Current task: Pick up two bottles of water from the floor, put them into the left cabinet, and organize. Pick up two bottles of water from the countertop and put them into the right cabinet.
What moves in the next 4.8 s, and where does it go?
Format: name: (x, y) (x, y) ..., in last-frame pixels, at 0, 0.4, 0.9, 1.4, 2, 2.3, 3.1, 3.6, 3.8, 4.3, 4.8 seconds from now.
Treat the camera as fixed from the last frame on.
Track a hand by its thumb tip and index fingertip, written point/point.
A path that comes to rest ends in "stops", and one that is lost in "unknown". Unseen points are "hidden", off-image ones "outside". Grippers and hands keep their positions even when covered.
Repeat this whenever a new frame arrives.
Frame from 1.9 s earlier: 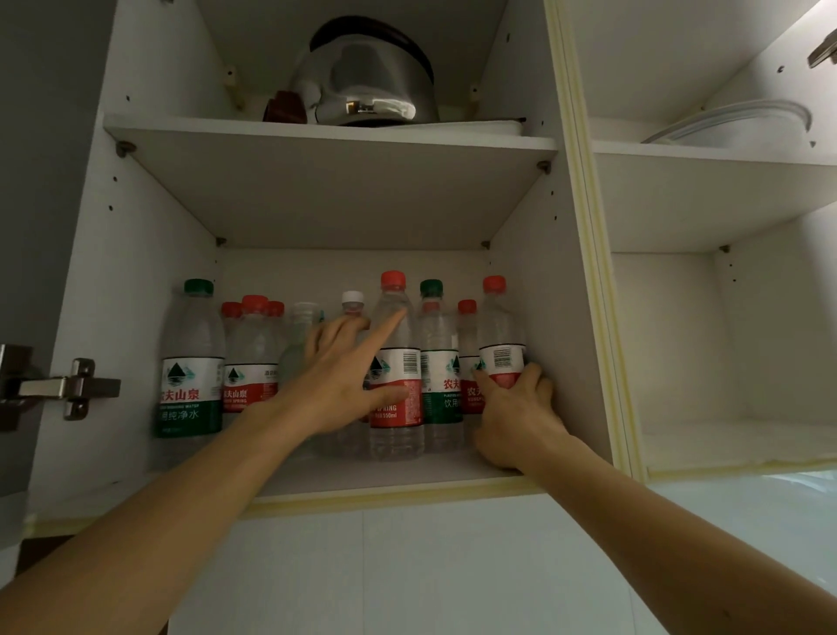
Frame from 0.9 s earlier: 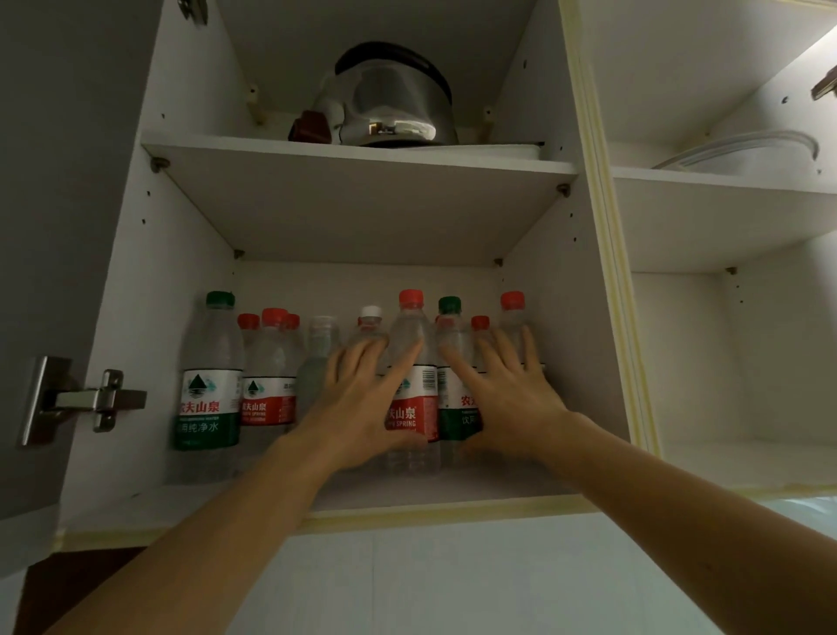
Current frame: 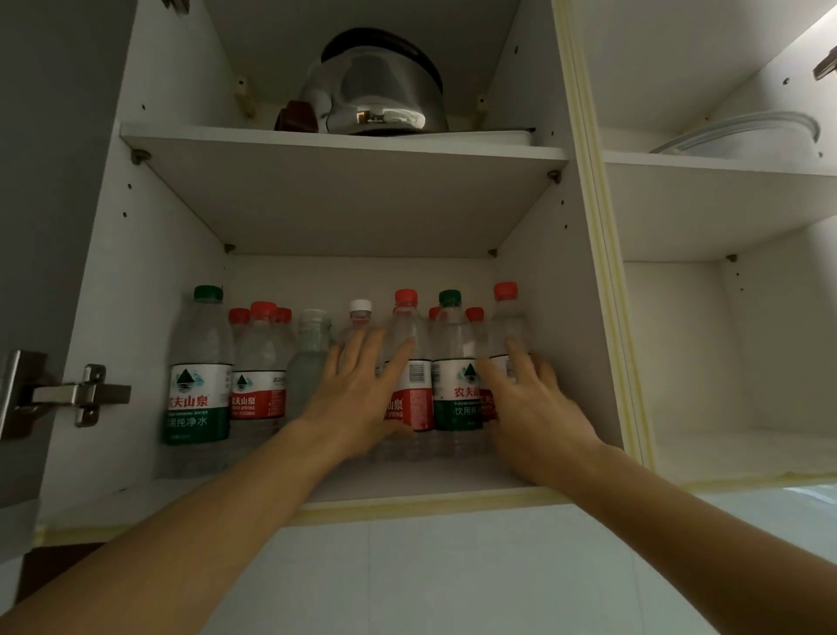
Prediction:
left hand: (418, 425)/(407, 328) (473, 314)/(467, 256) (484, 290)/(485, 290) (478, 290)/(477, 291) (486, 292)/(464, 265) (414, 426)/(440, 310) (434, 431)/(427, 329) (474, 375)/(453, 346) (555, 441)/(530, 422) outside outside
right hand: (488, 429)/(477, 348) (493, 424)/(501, 364) (478, 415)/(495, 369) (485, 425)/(501, 455) (490, 428)/(490, 428) (478, 439)/(501, 363) (472, 437)/(461, 341) (534, 420)/(532, 389) (669, 564)/(635, 509) outside outside

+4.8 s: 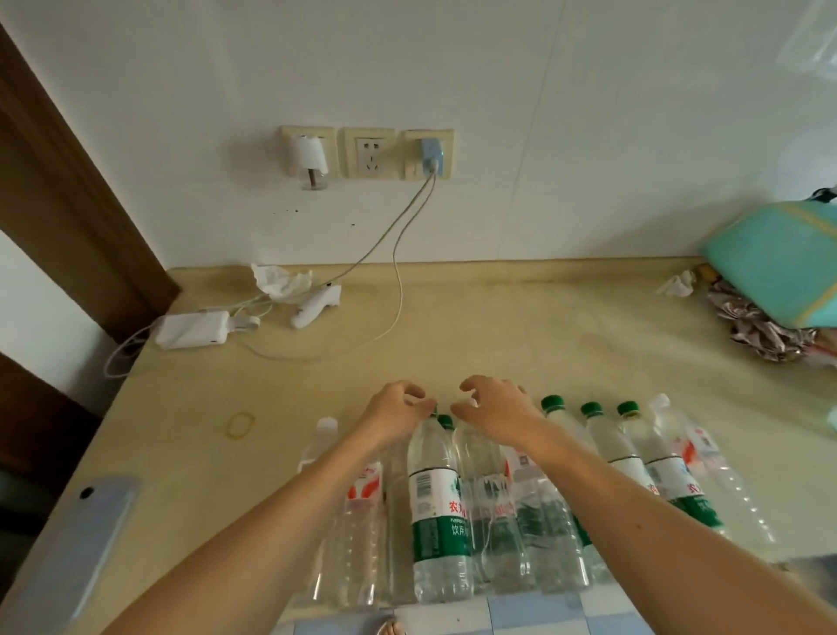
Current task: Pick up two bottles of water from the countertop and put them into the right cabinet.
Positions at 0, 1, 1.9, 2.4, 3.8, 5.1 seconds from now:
green-cap green-label water bottle: (438, 508) (442, 326) (422, 342) (459, 272) hidden hidden
clear unlabeled white-cap bottle: (492, 504) (489, 317) (485, 337) (543, 277) hidden hidden
left hand: (436, 400)/(424, 396) (446, 312)/(443, 288) (447, 363)/(418, 342) (479, 308)/(454, 275) unknown
right hand: (453, 400)/(461, 383) (474, 304)/(484, 284) (469, 374)/(472, 341) (509, 309)/(524, 284) unknown

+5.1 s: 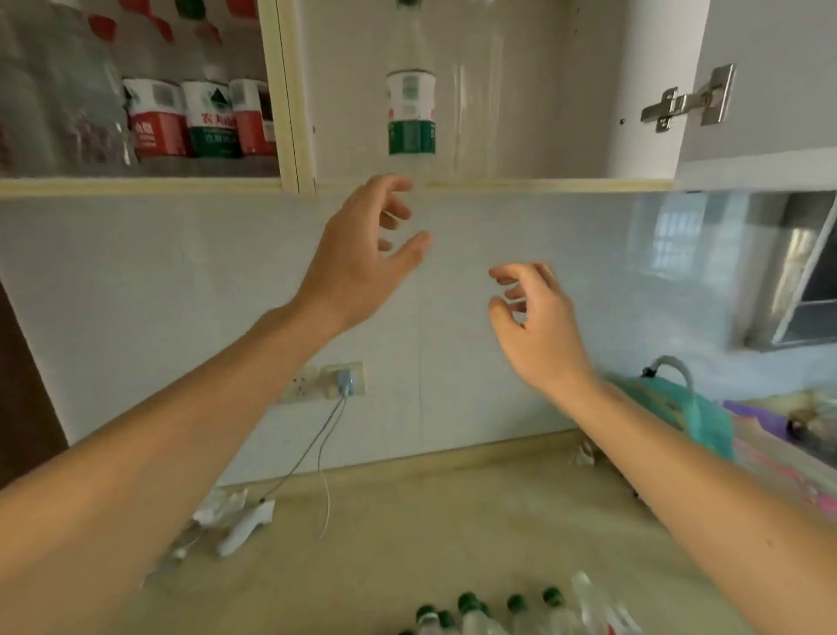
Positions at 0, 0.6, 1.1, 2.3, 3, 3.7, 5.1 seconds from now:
green-cap Wahaha bottle: outside outside outside (411, 550) (409, 550) (410, 279) (444, 94)
green-cap green-label water bottle: outside outside outside (477, 542) (478, 547) (545, 296) (516, 87)
left hand: (429, 232)/(412, 187) (442, 625)/(422, 594) outside (435, 545)/(407, 512) (435, 566)/(407, 543) (437, 304)/(409, 281) (465, 100)/(440, 97)
right hand: (496, 302)/(491, 277) outside/(489, 614) outside (466, 544)/(484, 502) (460, 568)/(476, 537) (507, 334)/(528, 303) (497, 99)/(520, 92)

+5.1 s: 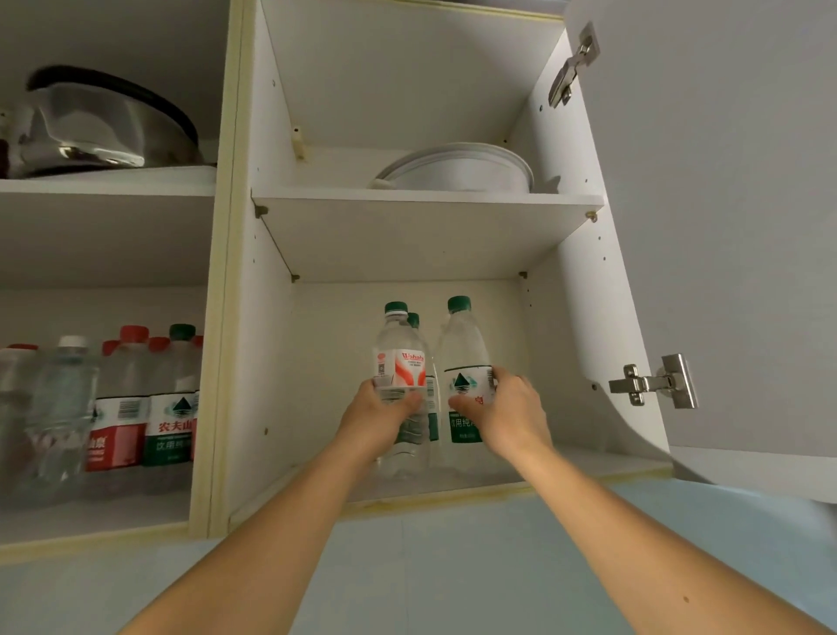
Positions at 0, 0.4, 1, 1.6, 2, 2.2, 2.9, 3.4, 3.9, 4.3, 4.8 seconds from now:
left hand: (420, 392)/(399, 385) (432, 392)/(413, 388) (429, 404)/(415, 389) outside outside outside outside outside outside outside outside
right hand: (450, 393)/(475, 379) (461, 397)/(479, 387) (502, 439)/(510, 405) outside outside outside outside outside outside outside outside

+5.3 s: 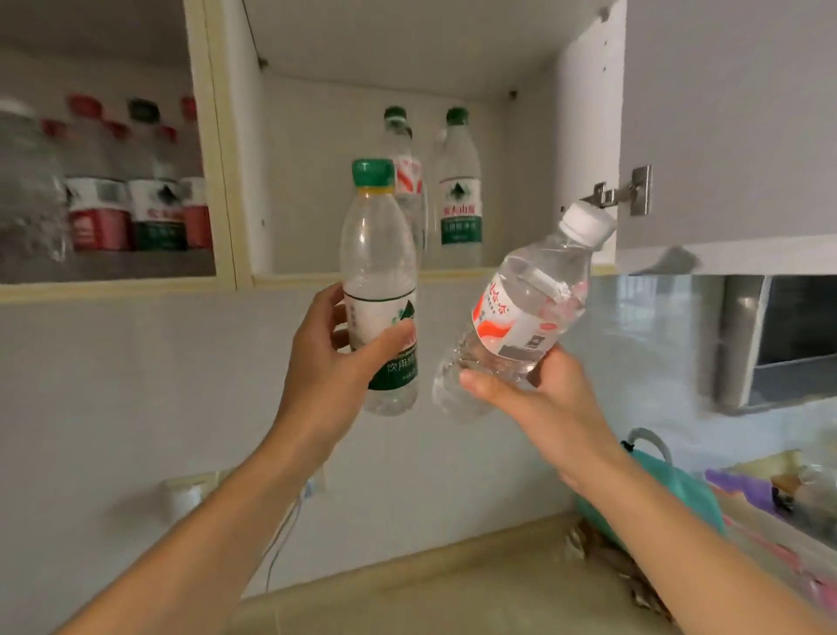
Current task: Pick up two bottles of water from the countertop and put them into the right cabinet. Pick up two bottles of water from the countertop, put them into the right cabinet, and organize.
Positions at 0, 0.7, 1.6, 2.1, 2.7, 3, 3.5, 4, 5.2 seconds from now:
green-label bottle with yellow neck ring: (381, 291) (358, 199) (379, 210) stops
white-cap Wahaha bottle: (521, 314) (480, 192) (465, 205) stops
left hand: (407, 324)/(364, 278) (387, 188)/(362, 183) (402, 200)/(384, 201) (390, 190)/(386, 180) (456, 460)/(451, 444) outside outside outside outside
right hand: (465, 380)/(476, 344) (450, 200)/(464, 194) (450, 214)/(464, 214) (477, 218)/(498, 193) (505, 476)/(501, 451) outside/(527, 626) outside outside outside

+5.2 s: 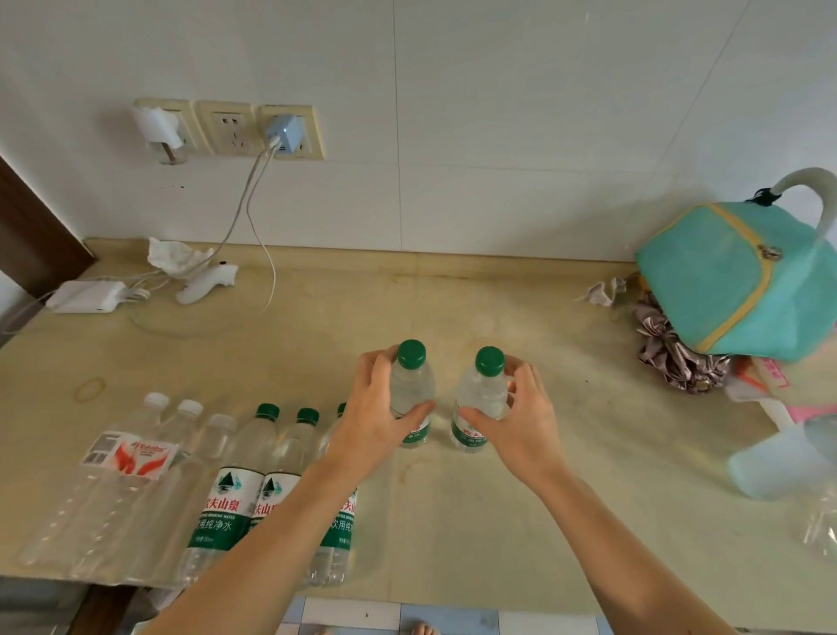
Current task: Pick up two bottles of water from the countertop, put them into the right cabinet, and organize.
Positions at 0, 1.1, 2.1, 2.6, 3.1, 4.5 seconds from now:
green-cap green-label water bottle: (412, 393) (187, 239) hidden hidden hidden hidden
green-cap green-label water bottle: (479, 399) (447, 294) hidden hidden hidden hidden
left hand: (432, 406)/(401, 352) (392, 310)/(359, 252) unknown
right hand: (461, 409)/(493, 361) (423, 330)/(468, 290) unknown

